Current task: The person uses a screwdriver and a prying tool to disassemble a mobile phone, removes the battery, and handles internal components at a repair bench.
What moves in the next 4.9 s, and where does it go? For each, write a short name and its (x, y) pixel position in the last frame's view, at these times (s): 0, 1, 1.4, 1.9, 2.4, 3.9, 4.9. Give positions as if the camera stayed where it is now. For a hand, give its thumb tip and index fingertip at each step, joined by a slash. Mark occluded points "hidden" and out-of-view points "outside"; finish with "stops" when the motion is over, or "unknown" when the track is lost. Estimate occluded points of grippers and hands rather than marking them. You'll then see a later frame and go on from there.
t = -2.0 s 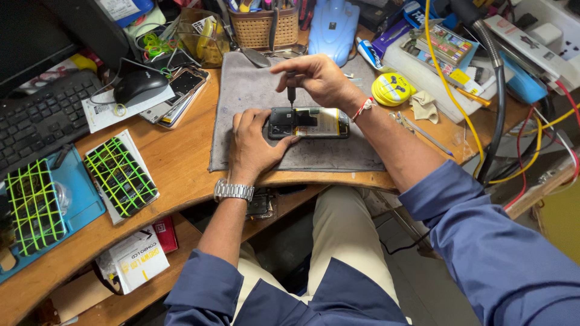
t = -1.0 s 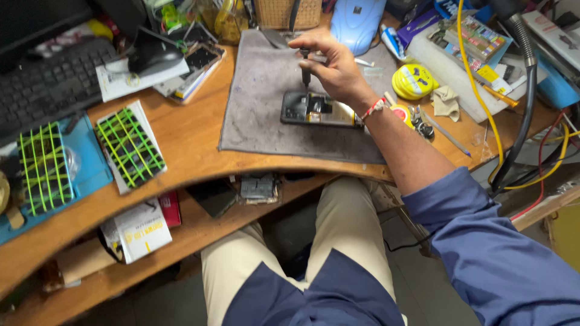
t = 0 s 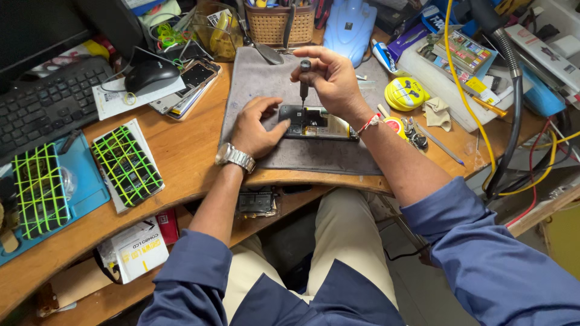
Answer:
dark precision screwdriver: (304, 86) (291, 86) (286, 89) (283, 90) (283, 86) (287, 86) (278, 100)
left hand: (286, 122)/(281, 100) (269, 98)/(257, 105) (273, 105)/(267, 107) (274, 108)/(270, 109) (270, 101)/(269, 102) (270, 95)/(259, 103) (258, 90)/(257, 97)
right hand: (303, 77)/(297, 55) (295, 76)/(287, 61) (283, 78)/(274, 69) (281, 87)/(269, 72) (284, 81)/(274, 63) (286, 73)/(281, 57) (276, 97)/(262, 83)

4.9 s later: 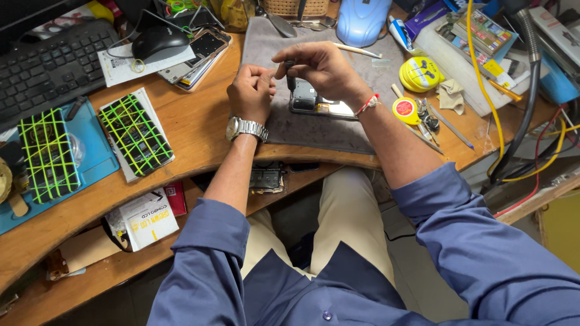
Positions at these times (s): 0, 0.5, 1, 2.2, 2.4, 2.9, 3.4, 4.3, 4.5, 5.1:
dark precision screwdriver: (291, 78) (272, 140) (266, 158) (294, 65) (293, 70) (291, 74) (293, 75) (295, 73) (302, 64) (317, 66)
left hand: (269, 68)/(268, 75) (265, 68)/(267, 72) (266, 71)/(266, 73) (269, 64)/(262, 72) (273, 67)/(266, 75) (258, 66)/(261, 68) (261, 62)/(260, 68) (283, 79)/(278, 81) (290, 87)/(287, 86) (276, 72)/(272, 82)
right hand: (289, 75)/(276, 59) (281, 87)/(272, 83) (277, 161)/(265, 152) (290, 76)/(287, 40) (286, 80)/(284, 53) (283, 70)/(277, 56) (290, 68)/(283, 52) (291, 66)/(287, 42) (305, 54)/(300, 32) (315, 55)/(311, 39)

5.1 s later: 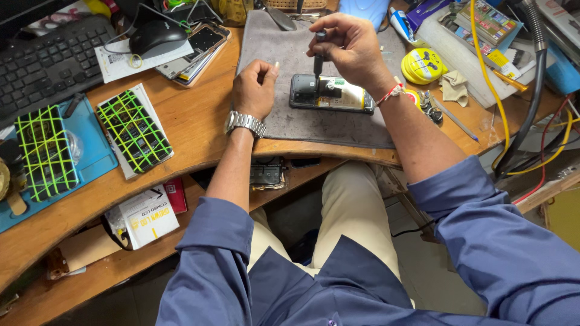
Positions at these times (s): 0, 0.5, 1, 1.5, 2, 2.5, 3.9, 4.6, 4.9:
dark precision screwdriver: (318, 60) (317, 65) (315, 71) (321, 135) (334, 197) (366, 97) (316, 69) stops
left hand: (277, 66)/(273, 77) (277, 64)/(270, 77) (279, 67)/(273, 76) (280, 69)/(274, 74) (281, 67)/(275, 75) (275, 68)/(273, 72) (294, 85)/(284, 88) stops
right hand: (317, 48)/(313, 32) (312, 53)/(309, 39) (306, 62)/(300, 52) (308, 61)/(300, 58) (341, 230)/(327, 209) (366, 86)/(367, 73) (310, 61)/(307, 46) (314, 60)/(307, 43) (319, 54)/(306, 40)

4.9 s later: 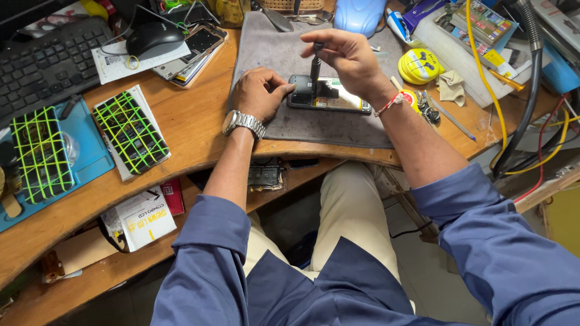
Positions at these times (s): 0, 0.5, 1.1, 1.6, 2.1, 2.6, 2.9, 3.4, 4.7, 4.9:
dark precision screwdriver: (315, 67) (316, 70) (316, 66) (315, 58) (358, 24) (368, 21) (352, 41) (330, 70) (334, 67) (342, 64)
small black phone camera cover: (301, 100) (301, 100) (301, 100) (301, 100) (301, 100) (301, 100) (301, 100) hidden (291, 95) (254, 95)
left hand: (293, 88)/(283, 88) (287, 80)/(282, 84) (291, 83)/(285, 83) (294, 87)/(291, 85) (268, 53)/(263, 56) (258, 43)/(258, 45) (268, 67)/(267, 72) (301, 112)/(296, 107) (285, 100)/(293, 88) (257, 92)/(260, 78)
right hand: (318, 56)/(305, 42) (310, 60)/(307, 46) (316, 53)/(308, 40) (318, 48)/(314, 25) (370, 8)/outside (379, 5)/outside (348, 26)/(347, 14) (325, 81)/(323, 71) (329, 76)/(321, 60) (337, 45)/(331, 35)

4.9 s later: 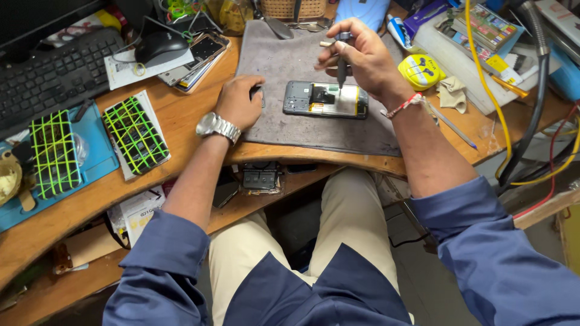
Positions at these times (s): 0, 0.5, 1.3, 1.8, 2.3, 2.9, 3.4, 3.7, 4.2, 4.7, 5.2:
dark precision screwdriver: (343, 63) (311, 74) (311, 76) (308, 81) (307, 79) (307, 80) (307, 77) (306, 79) (305, 78) (298, 38) (311, 33)
left hand: (261, 92)/(264, 78) (266, 91)/(260, 73) (268, 91)/(260, 72) (268, 92)/(260, 72) (267, 92)/(259, 72) (268, 92)/(259, 72) (281, 102)/(274, 83) (306, 113)/(296, 93) (305, 112)/(295, 95) (297, 106)/(296, 99) (294, 98)/(300, 97)
right hand: (336, 45)/(330, 35) (306, 65)/(305, 50) (307, 74)/(298, 67) (299, 80)/(290, 68) (305, 75)/(295, 60) (309, 81)/(297, 63) (309, 72)/(297, 56) (311, 74)/(299, 56) (307, 72)/(297, 50) (297, 18)/(296, 13) (315, 9)/(313, 11)

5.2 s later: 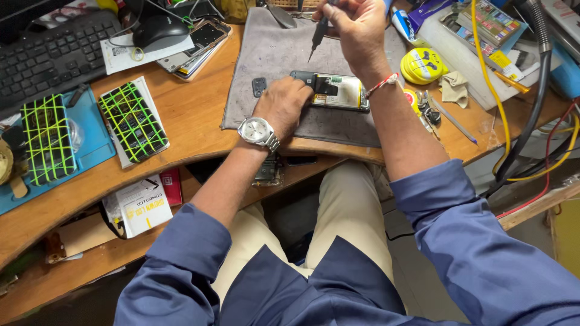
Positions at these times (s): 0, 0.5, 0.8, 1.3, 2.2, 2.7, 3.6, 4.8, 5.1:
dark precision screwdriver: (320, 31) (331, 25) (332, 22) (326, 22) (297, 54) (290, 67) (289, 73) (290, 72) (289, 68)
left hand: (300, 98)/(306, 97) (306, 99)/(307, 99) (266, 44)/(267, 46) (270, 42)/(271, 44) (261, 69)/(262, 63) (275, 102)/(276, 95) (278, 108)/(283, 97) (278, 106)/(279, 94) (277, 107)/(278, 96)
right hand: (326, 6)/(323, 7) outside outside (330, 1)/outside (295, 41)/(293, 19) (287, 57)/(282, 39) (284, 66)/(278, 49) (280, 64)/(277, 47) (286, 61)/(277, 43)

